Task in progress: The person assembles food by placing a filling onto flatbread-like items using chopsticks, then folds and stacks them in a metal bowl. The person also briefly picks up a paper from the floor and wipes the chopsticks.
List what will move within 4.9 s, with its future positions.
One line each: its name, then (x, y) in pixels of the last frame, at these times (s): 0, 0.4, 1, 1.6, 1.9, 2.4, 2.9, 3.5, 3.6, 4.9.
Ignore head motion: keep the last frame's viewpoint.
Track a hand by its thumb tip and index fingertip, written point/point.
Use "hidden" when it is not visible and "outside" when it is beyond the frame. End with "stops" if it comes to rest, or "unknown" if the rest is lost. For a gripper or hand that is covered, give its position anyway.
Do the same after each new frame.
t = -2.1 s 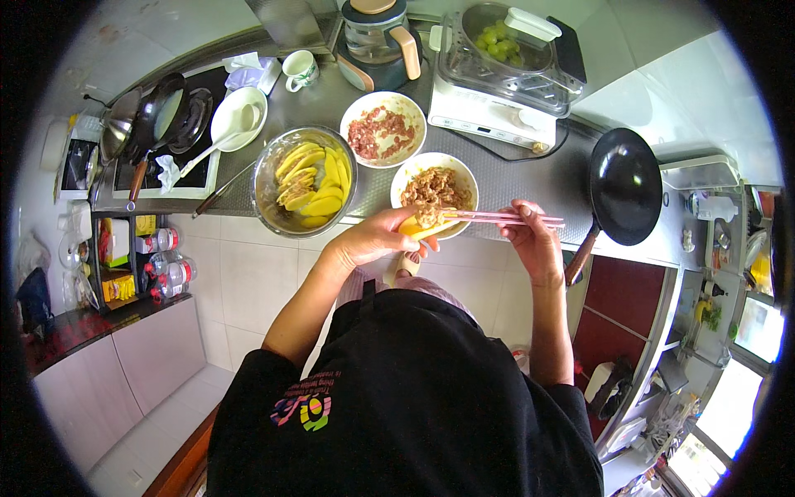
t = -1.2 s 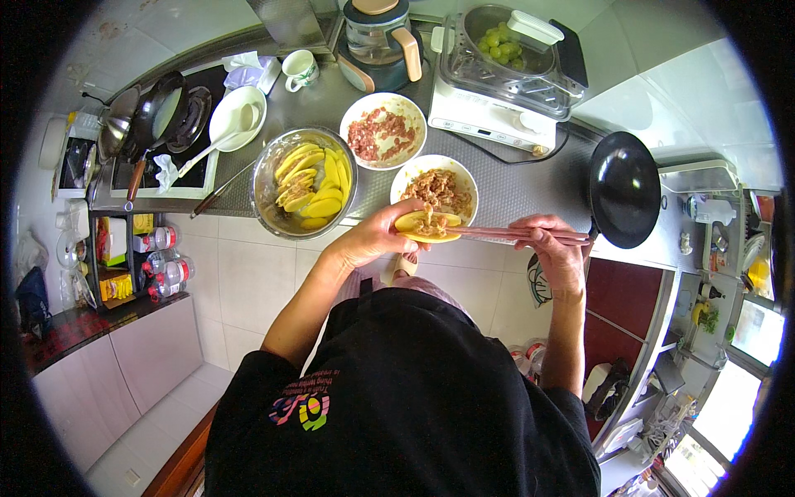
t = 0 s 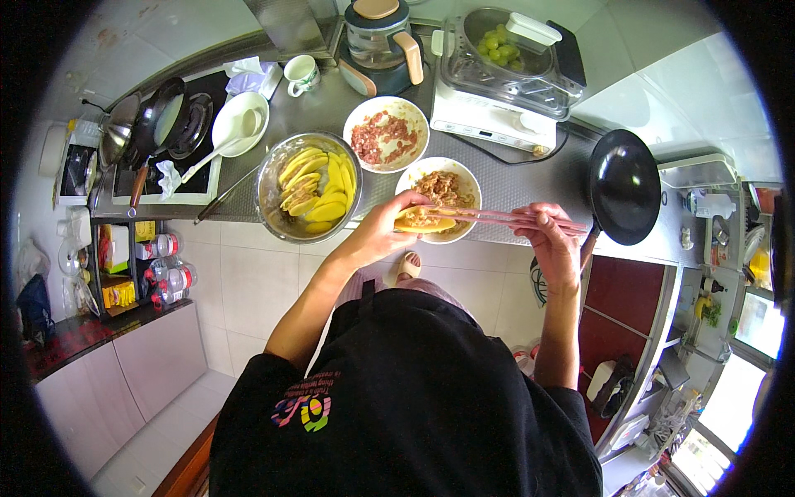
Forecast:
pair of pink chopsticks: (503, 219) (487, 227) (488, 229) (508, 220) (508, 218) (499, 214) (502, 218) (502, 224) (504, 225) (451, 196)
slit yellow potato slice: (425, 220) (427, 225) (427, 225) (423, 219) (419, 216) (401, 214) (403, 218) (416, 215) (418, 215) (313, 206)
left hand: (418, 237)/(428, 205) (417, 249)/(430, 214) (423, 247)/(433, 212) (419, 239)/(425, 206) (418, 232)/(421, 201) (401, 232)/(403, 207) (404, 233)/(405, 207) (416, 231)/(418, 203) (417, 232)/(418, 203) (314, 216)/(304, 202)
right hand: (543, 216)/(531, 209) (516, 216)/(503, 214) (521, 220)/(508, 216) (546, 212)/(532, 210) (544, 211)/(531, 205) (498, 218)/(497, 211) (516, 210)/(505, 212) (538, 219)/(521, 223) (534, 219)/(518, 223) (487, 184)/(471, 187)

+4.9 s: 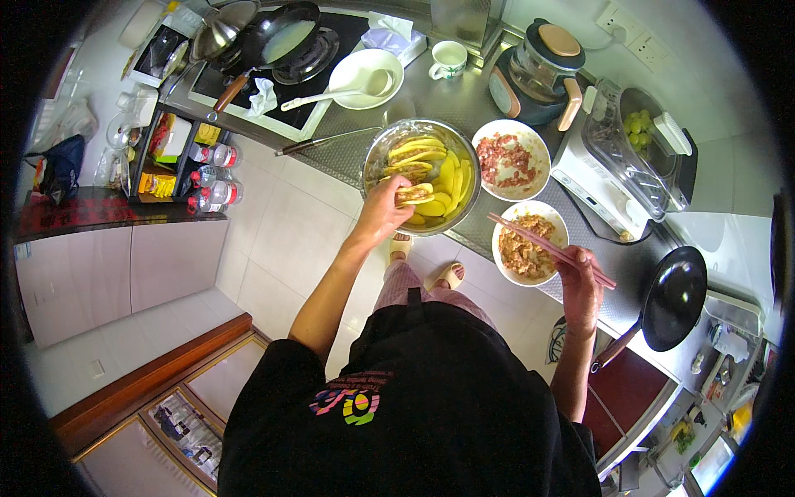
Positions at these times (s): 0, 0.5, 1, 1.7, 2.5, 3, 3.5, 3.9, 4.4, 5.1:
pair of pink chopsticks: (551, 250) (543, 253) (544, 256) (540, 268) (525, 280) (523, 280) (533, 288) (539, 285) (546, 279) (548, 273)
left hand: (411, 204)/(408, 187) (401, 204)/(401, 183) (429, 194)/(434, 184) (436, 211)/(441, 190) (452, 170)/(444, 168) (437, 181)/(439, 174) (427, 180)/(431, 168) (432, 177)/(429, 165) (441, 175)/(434, 167) (437, 180)/(426, 176)
right hand: (586, 255)/(571, 250) (574, 258)/(561, 254) (574, 262)/(562, 258) (568, 280)/(557, 270) (549, 295)/(540, 284) (549, 295)/(538, 284) (559, 300)/(549, 290) (563, 295)/(553, 287) (569, 283)/(558, 278) (572, 276)/(560, 272)

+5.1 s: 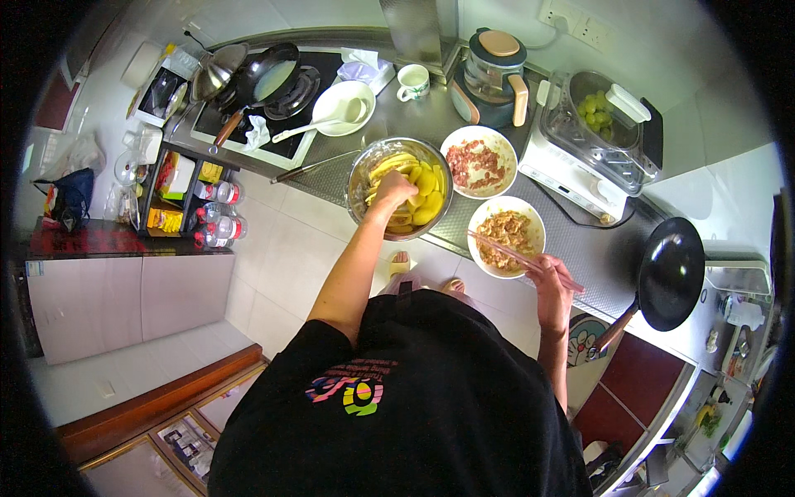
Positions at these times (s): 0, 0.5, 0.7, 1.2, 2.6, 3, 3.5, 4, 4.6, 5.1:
pair of pink chopsticks: (525, 261) (544, 265) (554, 273) (542, 276) (563, 294) (583, 307) (557, 296) (556, 273) (545, 263) (560, 279)
slit yellow potato slice: (409, 195) (391, 172) (399, 177) (417, 189) (505, 252) (499, 253) (494, 261) (463, 248) (459, 249) (485, 249)
left hand: (416, 193)/(407, 191) (384, 161)/(399, 160) (383, 162)/(409, 163) (409, 181)/(434, 178) (498, 269)/(517, 255) (494, 266)/(513, 248) (487, 278)/(508, 258) (463, 262)/(472, 246) (459, 262)/(467, 247) (481, 262)/(493, 243)
right hand: (549, 260)/(538, 259) (560, 267)/(552, 262) (561, 274)/(558, 268) (549, 273)/(543, 269) (582, 301)/(567, 295) (609, 323)/(597, 313) (584, 306)/(570, 302) (560, 266)/(554, 265) (549, 256)/(542, 254) (589, 289)/(577, 285)

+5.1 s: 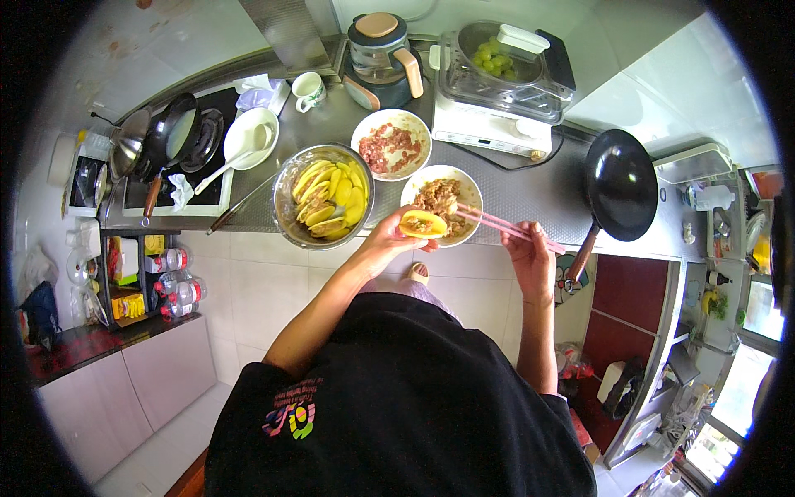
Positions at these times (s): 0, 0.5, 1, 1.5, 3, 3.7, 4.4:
pair of pink chopsticks: (507, 227) (505, 251) (507, 247) (515, 243) (492, 220) (483, 221) (483, 221)
slit yellow potato slice: (422, 225) (432, 232) (431, 232) (427, 227) (303, 199) (288, 209) (280, 213)
left hand: (423, 238)/(428, 216) (434, 248)/(442, 218) (434, 249)/(441, 219) (430, 242)/(437, 216) (310, 204)/(304, 190) (295, 213)/(287, 203) (285, 214)/(281, 205)
right hand: (540, 227)/(527, 227) (525, 247)/(510, 250) (539, 240)/(524, 248) (552, 237)/(536, 245) (514, 215)/(502, 216) (423, 232)/(420, 228) (357, 208)/(359, 206)

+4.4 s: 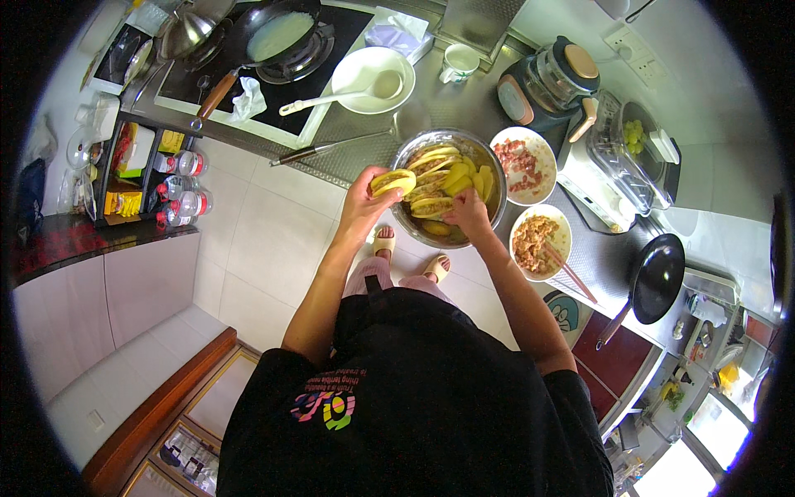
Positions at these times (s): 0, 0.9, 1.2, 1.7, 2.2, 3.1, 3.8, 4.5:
slit yellow potato slice: (393, 184) (419, 203) (437, 212) hidden hidden hidden hidden hidden
slit yellow potato slice: (436, 227) hidden hidden (480, 209) (488, 178) hidden hidden hidden
slit yellow potato slice: hidden hidden hidden hidden hidden (455, 179) (486, 197) (488, 220)
left hand: (401, 189)/(395, 176) (424, 213)/(417, 197) (438, 221)/(431, 203) (436, 211)/(430, 201) (432, 210)/(434, 192) (453, 227)/(451, 222) (470, 226)/(464, 212) (469, 220)/(474, 203)
right hand: (450, 202)/(451, 199) (430, 230)/(432, 227) (453, 232)/(457, 229) (478, 216)/(471, 206) (487, 184)/(489, 169) (459, 191)/(464, 182) (495, 196)/(500, 193) (499, 232)/(507, 220)

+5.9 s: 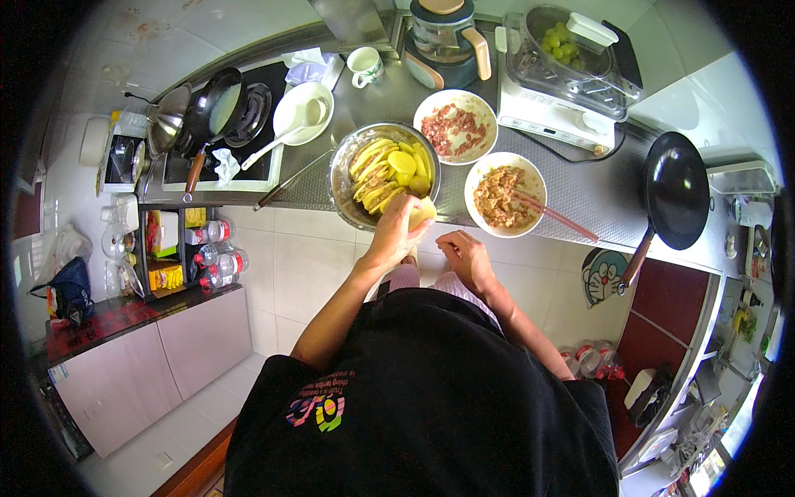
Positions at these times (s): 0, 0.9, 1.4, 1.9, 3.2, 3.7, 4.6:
pair of pink chopsticks: (555, 216) (555, 216) (559, 216) (575, 236) (549, 213) (584, 229) (607, 264)
slit yellow potato slice: (421, 212) (420, 217) (462, 235) (461, 243) (457, 241) (496, 203) (508, 187)
left hand: (425, 219)/(418, 206) (405, 204)/(415, 195) (457, 231)/(467, 213) (447, 230)/(462, 228) (440, 230)/(452, 224) (476, 195)/(490, 186) (490, 185)/(499, 169)
right hand: (443, 244)/(440, 240) (486, 256)/(483, 251) (577, 225)/(578, 210) (573, 230)/(573, 225) (553, 207)/(547, 199) (594, 226)/(586, 217) (582, 272)/(586, 267)

